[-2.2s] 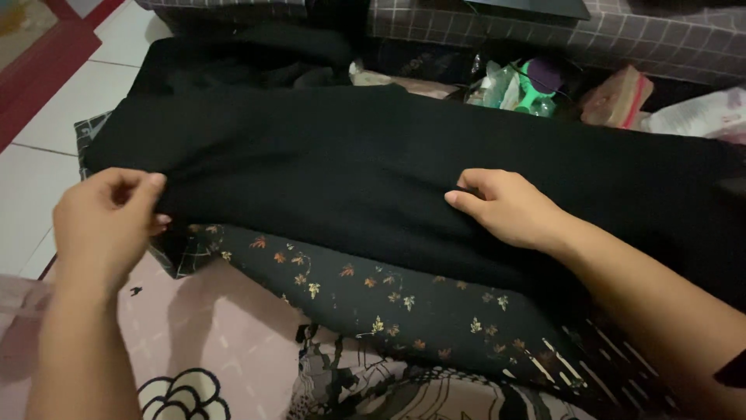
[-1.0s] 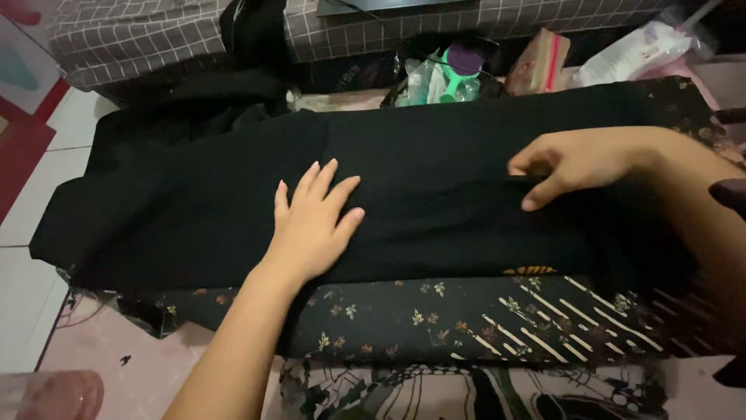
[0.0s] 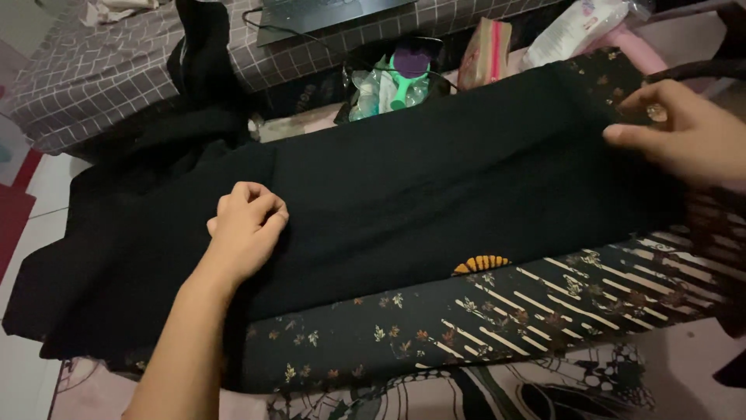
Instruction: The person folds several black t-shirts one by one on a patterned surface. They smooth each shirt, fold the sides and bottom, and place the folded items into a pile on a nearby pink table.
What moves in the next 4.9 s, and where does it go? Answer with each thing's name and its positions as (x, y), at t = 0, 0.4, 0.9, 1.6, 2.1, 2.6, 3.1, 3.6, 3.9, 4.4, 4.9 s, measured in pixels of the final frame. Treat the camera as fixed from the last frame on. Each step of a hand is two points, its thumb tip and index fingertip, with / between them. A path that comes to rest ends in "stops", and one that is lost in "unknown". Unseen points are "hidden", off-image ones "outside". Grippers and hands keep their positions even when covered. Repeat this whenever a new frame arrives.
black t-shirt with boot print and New York logo: (344, 210) (328, 212) (339, 212) (336, 218) (338, 209) (337, 209) (307, 215) (292, 217) (299, 210) (293, 229) (311, 218)
left hand: (284, 218)/(283, 216) (263, 212)/(255, 207) (384, 265)/(364, 199) (369, 201)/(366, 158) (379, 272)/(356, 221) (227, 273)/(200, 232) (49, 338)/(37, 344) (65, 325)/(81, 329) (83, 331)/(98, 355) (185, 270)/(153, 249) (215, 271)/(143, 249)
right hand: (611, 137)/(628, 102) (610, 186)/(619, 172) (668, 200)/(651, 178) (635, 140)/(642, 112) (529, 243)/(543, 175) (526, 206)/(542, 147) (343, 181)/(339, 121) (295, 319)/(259, 278) (310, 338)/(270, 305) (259, 170)/(263, 141) (220, 149)/(216, 142)

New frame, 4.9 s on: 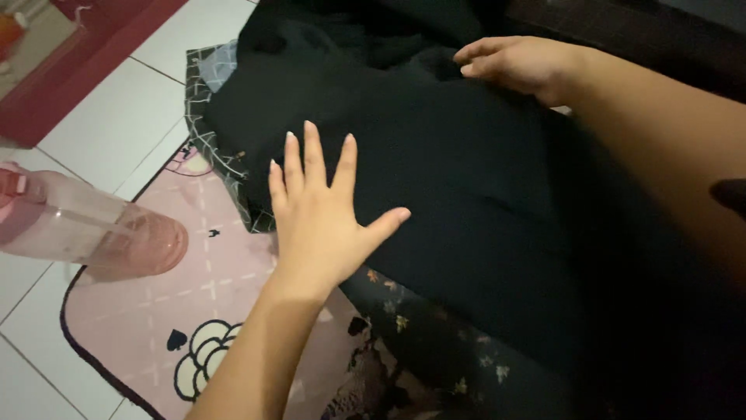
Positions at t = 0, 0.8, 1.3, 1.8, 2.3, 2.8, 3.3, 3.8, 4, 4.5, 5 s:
black t-shirt with boot print and New York logo: (525, 228) (543, 245) (539, 237) (544, 242) (540, 244) (539, 243) (555, 248) (554, 252) (548, 250) (537, 244) (547, 252)
left hand: (403, 215)/(347, 138) (295, 182)/(276, 170) (248, 175)/(247, 184) (235, 178)/(247, 204) (232, 182)/(244, 194) (231, 184)/(240, 198) (343, 201)/(333, 189) (443, 286)/(434, 212) (397, 253)/(378, 189) (252, 188)/(228, 189) (241, 184)/(239, 193)
right hand: (465, 72)/(455, 57) (558, 215)/(548, 202) (529, 288)/(521, 273) (525, 324)/(521, 313) (520, 342)/(517, 329) (527, 348)/(521, 338) (520, 313)/(529, 250) (485, 276)/(511, 187) (485, 275)/(510, 186) (488, 273)/(515, 185) (492, 275)/(519, 189)

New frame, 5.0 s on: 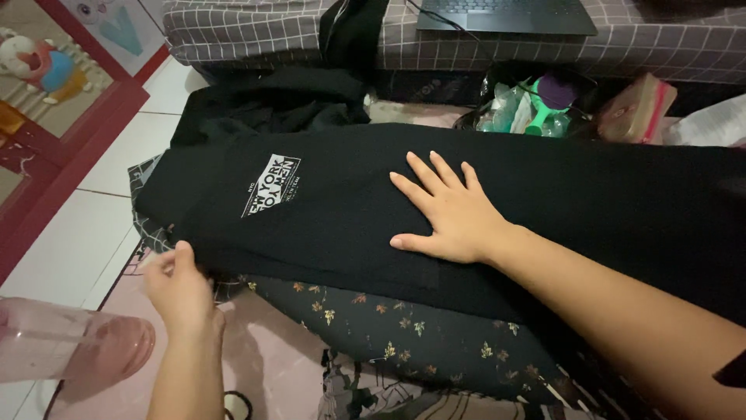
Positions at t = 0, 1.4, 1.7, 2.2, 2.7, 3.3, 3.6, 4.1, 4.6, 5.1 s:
black t-shirt with boot print and New York logo: (437, 216) (441, 235) (438, 234) (430, 246) (439, 218) (436, 208) (439, 207) (436, 203) stops
left hand: (182, 239)/(183, 248) (473, 139)/(446, 145) (488, 144)/(475, 150) (460, 152)/(457, 147) (466, 126)/(452, 113) (397, 81)/(395, 72) (394, 80)/(401, 65) (387, 78)/(391, 66) (372, 88)/(369, 69) (385, 74)/(377, 57)
right hand: (396, 245)/(396, 174) (496, 146)/(515, 156) (503, 146)/(513, 167) (506, 152)/(502, 164) (532, 121)/(537, 108) (543, 109)/(551, 99) (536, 113)/(534, 101) (547, 94)/(556, 92) (557, 97)/(563, 98) (420, 115)/(418, 89)

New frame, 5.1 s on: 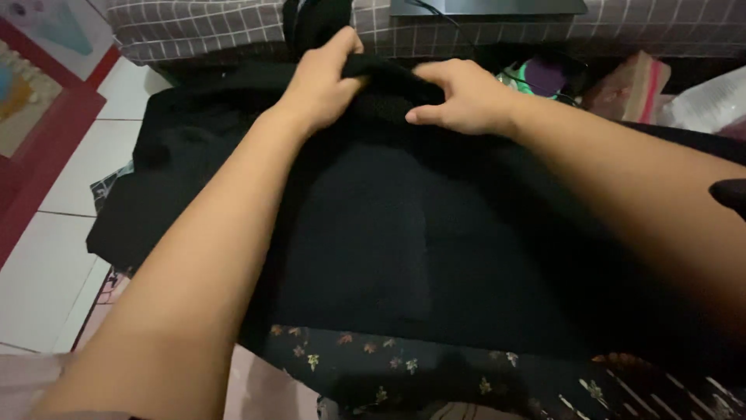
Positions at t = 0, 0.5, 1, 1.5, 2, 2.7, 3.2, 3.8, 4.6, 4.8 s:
black t-shirt with boot print and New York logo: (431, 216) (431, 213) (426, 249) (429, 261) (436, 253) (431, 253) (425, 250) (429, 253) (431, 257) (434, 257)
left hand: (369, 74)/(358, 54) (304, 105)/(310, 78) (228, 216)/(230, 185) (241, 297)/(220, 240) (215, 136)/(218, 132) (230, 149)/(222, 140) (181, 152)/(184, 123) (183, 137)/(184, 128) (356, 201)/(317, 151) (358, 195)/(313, 142)
right hand: (412, 120)/(409, 88) (636, 129)/(633, 108) (713, 234)/(698, 194) (740, 262)/(696, 215) outside/(745, 224) (434, 236)/(423, 193) (418, 246)/(398, 193) (431, 247)/(414, 199) (656, 285)/(643, 240) outside/(744, 266)

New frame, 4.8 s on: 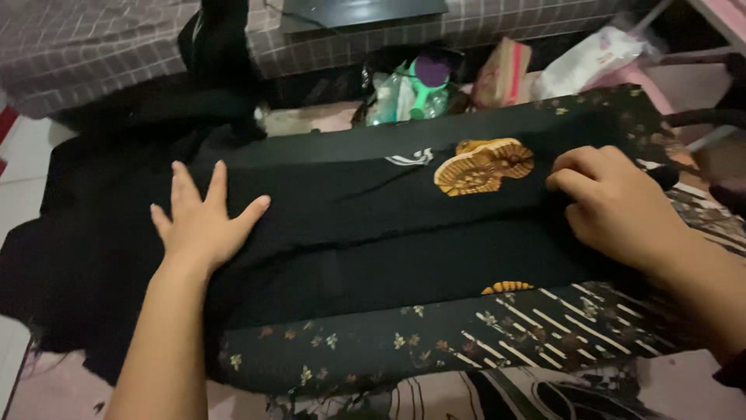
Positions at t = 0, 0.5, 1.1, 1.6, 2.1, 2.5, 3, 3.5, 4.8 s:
black t-shirt with boot print and New York logo: (338, 239) (344, 237) (347, 240) (348, 243) (363, 243) (364, 243) (332, 240) (330, 255) (317, 259)
left hand: (265, 202)/(217, 164) (276, 202)/(237, 149) (341, 177)/(332, 166) (348, 175)/(336, 175) (480, 241)/(469, 177) (487, 235)/(464, 182) (190, 242)/(138, 225) (151, 362)/(125, 347) (154, 277)/(153, 270)
right hand: (577, 209)/(556, 189) (610, 184)/(623, 174) (617, 123)/(628, 135) (639, 129)/(650, 135) (621, 221)/(616, 194) (560, 185)/(577, 135) (481, 158)/(506, 113) (202, 324)/(198, 283) (197, 309)/(201, 298)

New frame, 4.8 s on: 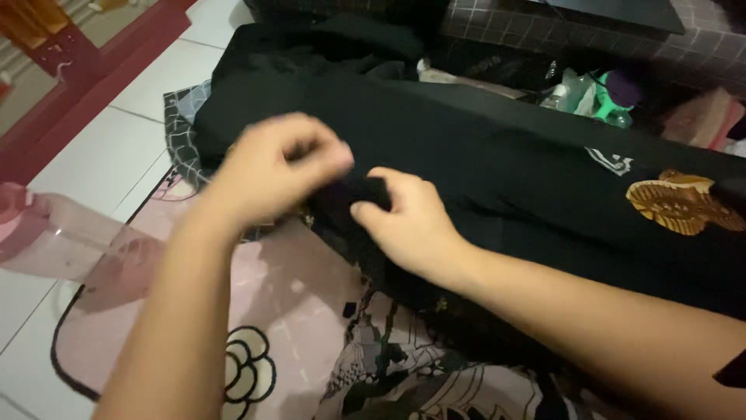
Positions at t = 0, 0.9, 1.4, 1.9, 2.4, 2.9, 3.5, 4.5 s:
black t-shirt with boot print and New York logo: (484, 216) (500, 204) (500, 197) (497, 202) stops
left hand: (339, 162)/(333, 157) (331, 56)/(329, 82) (324, 58)/(322, 73) (328, 66)/(317, 79) (327, 73)/(324, 74) (326, 71)/(324, 74) (325, 69)/(317, 73) (327, 96)/(295, 61)
right hand: (355, 209)/(355, 201) (496, 196)/(509, 123) (463, 266)/(462, 246) (465, 254)/(475, 226) (472, 260)/(462, 251) (489, 255)/(470, 231) (488, 264)/(487, 251) (457, 194)/(477, 133)

